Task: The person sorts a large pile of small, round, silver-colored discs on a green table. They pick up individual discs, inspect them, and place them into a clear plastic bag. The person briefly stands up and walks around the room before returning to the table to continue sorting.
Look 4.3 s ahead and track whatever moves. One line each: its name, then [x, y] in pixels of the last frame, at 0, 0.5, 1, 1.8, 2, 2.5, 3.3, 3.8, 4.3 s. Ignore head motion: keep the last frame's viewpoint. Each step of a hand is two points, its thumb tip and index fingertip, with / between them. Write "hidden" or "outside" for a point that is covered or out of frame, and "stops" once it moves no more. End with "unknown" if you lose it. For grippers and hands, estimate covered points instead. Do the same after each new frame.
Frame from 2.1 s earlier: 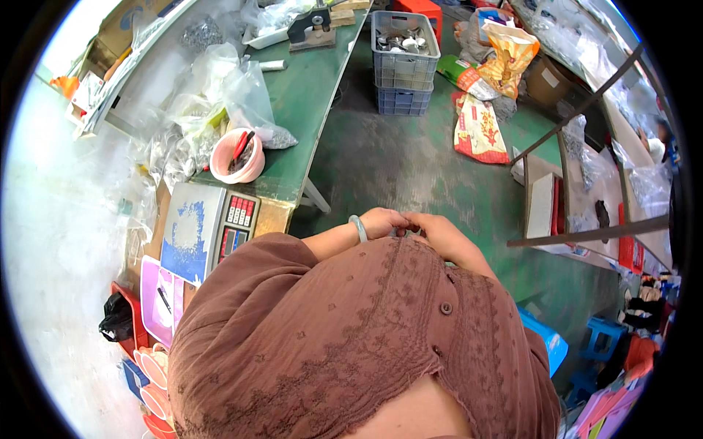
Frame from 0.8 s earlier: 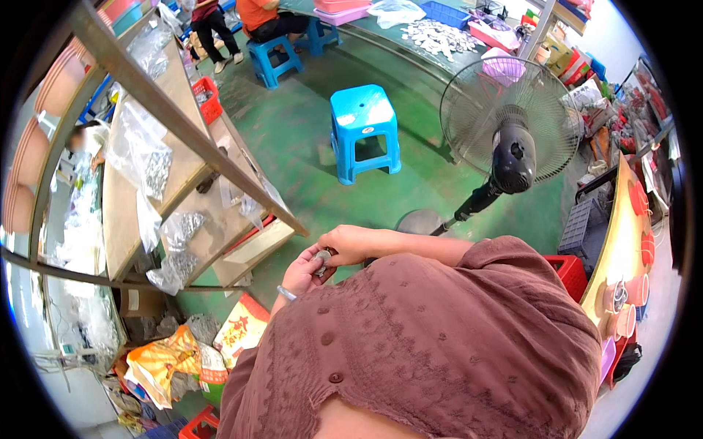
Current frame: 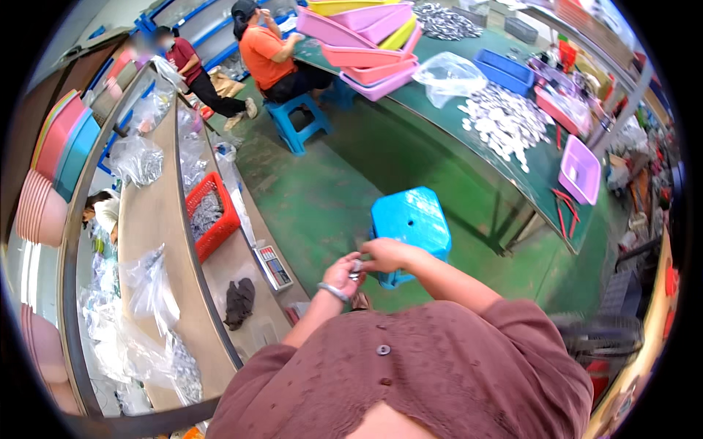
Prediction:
handful of silver discs: [356, 268] [399, 180] [448, 142] [471, 118] stops
left hand: [353, 261]/[356, 254] [409, 175]/[412, 174] [452, 139]/[456, 141] [472, 117]/[481, 119] [473, 119]/[484, 119] [474, 118]/[484, 117] [478, 116]/[483, 120] [475, 118]/[482, 117] [479, 122]/[485, 118]
right hand: [363, 271]/[367, 259] [454, 210]/[460, 209] [489, 182]/[489, 183] [499, 182]/[497, 184] [501, 179]/[499, 181] [483, 129]/[487, 126] stops

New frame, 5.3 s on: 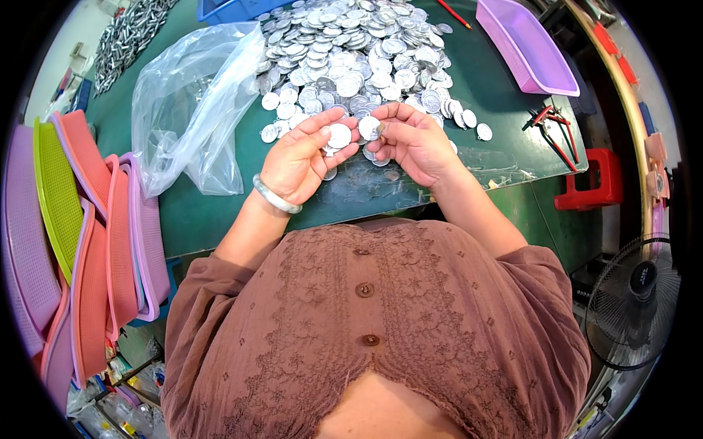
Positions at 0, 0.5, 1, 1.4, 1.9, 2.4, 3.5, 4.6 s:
handful of silver discs: [337, 137] [334, 135] [333, 136] [329, 142] [310, 149] [317, 144] [315, 145] hidden
silver disc: [370, 128] [366, 128] [365, 128] [365, 128] [364, 130] [377, 122] [354, 128] [325, 132]
left hand: [328, 130]/[344, 114] [326, 144]/[341, 114] [327, 138]/[337, 118] [330, 135]/[332, 125] [313, 134]/[328, 118] [276, 106]/[343, 101] [267, 107]/[342, 101] [280, 105]/[339, 99]

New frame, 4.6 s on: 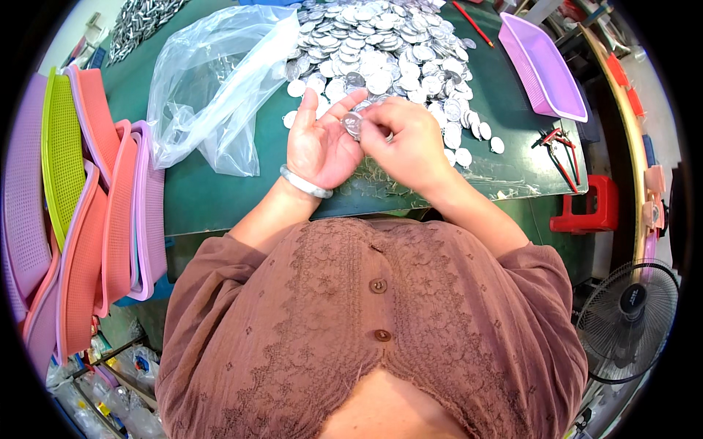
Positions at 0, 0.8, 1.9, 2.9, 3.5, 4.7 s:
silver disc: [354, 124] [371, 115] [374, 130] [380, 133] [369, 136] hidden
left hand: [313, 91]/[369, 95] [355, 113]/[361, 113] [367, 122]/[370, 120] [369, 124]/[370, 129] [365, 123]/[367, 126] [374, 110]/[381, 110]
right hand: [365, 128]/[370, 128] [394, 118]/[383, 119] [386, 130]/[385, 128] [394, 124]/[392, 128] [394, 124]/[390, 124] [410, 83]/[404, 86]

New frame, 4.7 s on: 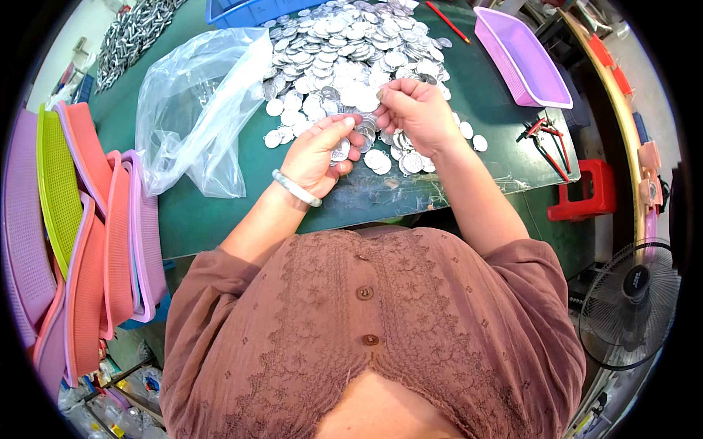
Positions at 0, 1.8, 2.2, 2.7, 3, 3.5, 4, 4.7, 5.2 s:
handful of silver discs: [341, 148] [321, 151] [321, 151] [326, 153] [323, 150] [319, 156] [308, 164] [323, 163] [322, 164]
silver disc: [368, 101] [338, 132] hidden hidden hidden hidden hidden hidden hidden
silver disc: hidden hidden [354, 99] [339, 120] [338, 125] hidden hidden hidden hidden
left hand: [349, 123]/[357, 122] [319, 124]/[339, 121] [325, 130]/[334, 127] [328, 124]/[339, 124] [324, 125]/[340, 125] [322, 130]/[330, 130] [317, 144]/[323, 135] [335, 136]/[338, 137] [333, 136]/[337, 139]
right hand: [383, 91]/[378, 95] [363, 107]/[362, 89] [360, 102]/[360, 91] [348, 137]/[347, 130] [373, 126]/[368, 115] [383, 134]/[381, 117] [356, 158]/[354, 141] [365, 130]/[360, 131] [364, 133]/[356, 131]

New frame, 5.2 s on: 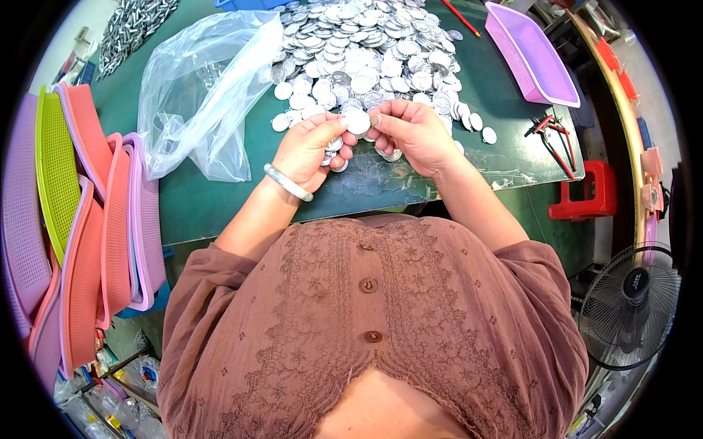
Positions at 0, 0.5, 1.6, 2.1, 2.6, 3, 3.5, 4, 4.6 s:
handful of silver discs: [332, 149] [334, 150] [337, 154] [336, 148] [333, 138] [349, 155] [325, 165] [328, 161] [335, 184]
silver disc: [357, 121] [361, 127] [361, 119] [360, 119] [364, 120] [371, 127] [328, 141] [334, 153] hidden
silver disc: hidden hidden hidden hidden hidden hidden [384, 144] [380, 145] [358, 155]
left hand: [344, 121]/[348, 124] [344, 123]/[353, 133] [353, 132]/[354, 130] [354, 133]/[355, 131] [356, 132]/[357, 132] [359, 130]/[362, 136] [333, 142]/[333, 134] [331, 137]/[334, 139] [348, 153]/[350, 152]
right hand: [376, 119]/[367, 117] [377, 121]/[366, 118] [379, 124]/[370, 116] [379, 126]/[370, 118] [381, 130]/[375, 120] [388, 134]/[380, 125] [388, 150]/[392, 137] [387, 150]/[381, 131] [388, 138]/[384, 124]

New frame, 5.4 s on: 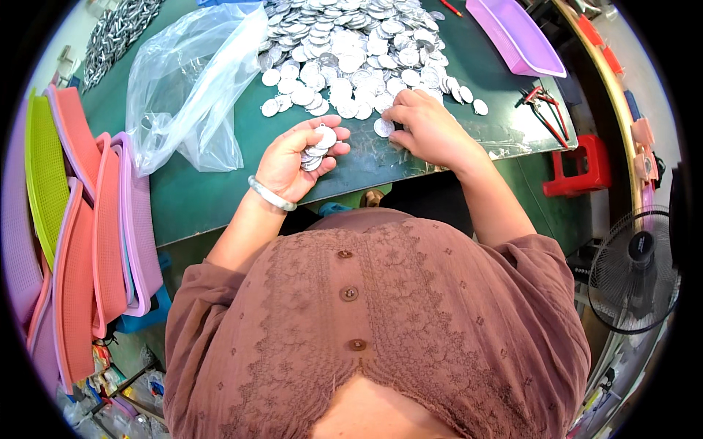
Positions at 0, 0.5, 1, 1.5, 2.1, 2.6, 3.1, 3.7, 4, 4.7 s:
handful of silver discs: [316, 148] [331, 136] [338, 135] [337, 130] [334, 129] [164, 68] [190, 65] stops
silver disc: [324, 137] [341, 125] hidden hidden hidden hidden hidden hidden hidden hidden
silver disc: [383, 127] [383, 113] [361, 112] [357, 103] [353, 107] hidden hidden hidden hidden hidden
silver disc: hidden hidden hidden hidden hidden hidden hidden [337, 84] [335, 95] [327, 103]
left hand: [320, 130]/[335, 120] [327, 105]/[352, 109] [349, 110]/[351, 114] [345, 107]/[347, 106] [337, 103]/[348, 97] [184, 54]/[182, 51] [240, 68]/[240, 60] [313, 76]/[341, 75] [313, 79]/[341, 78] [321, 89]/[337, 84]
right hand: [397, 134]/[391, 118] [393, 109]/[392, 106] [372, 96]/[361, 98] [374, 97]/[366, 94] [374, 106]/[368, 101] [386, 89]/[382, 80] [359, 67]/[349, 53] [355, 85]/[352, 80] [368, 68]/[364, 54] [361, 67]/[360, 53]

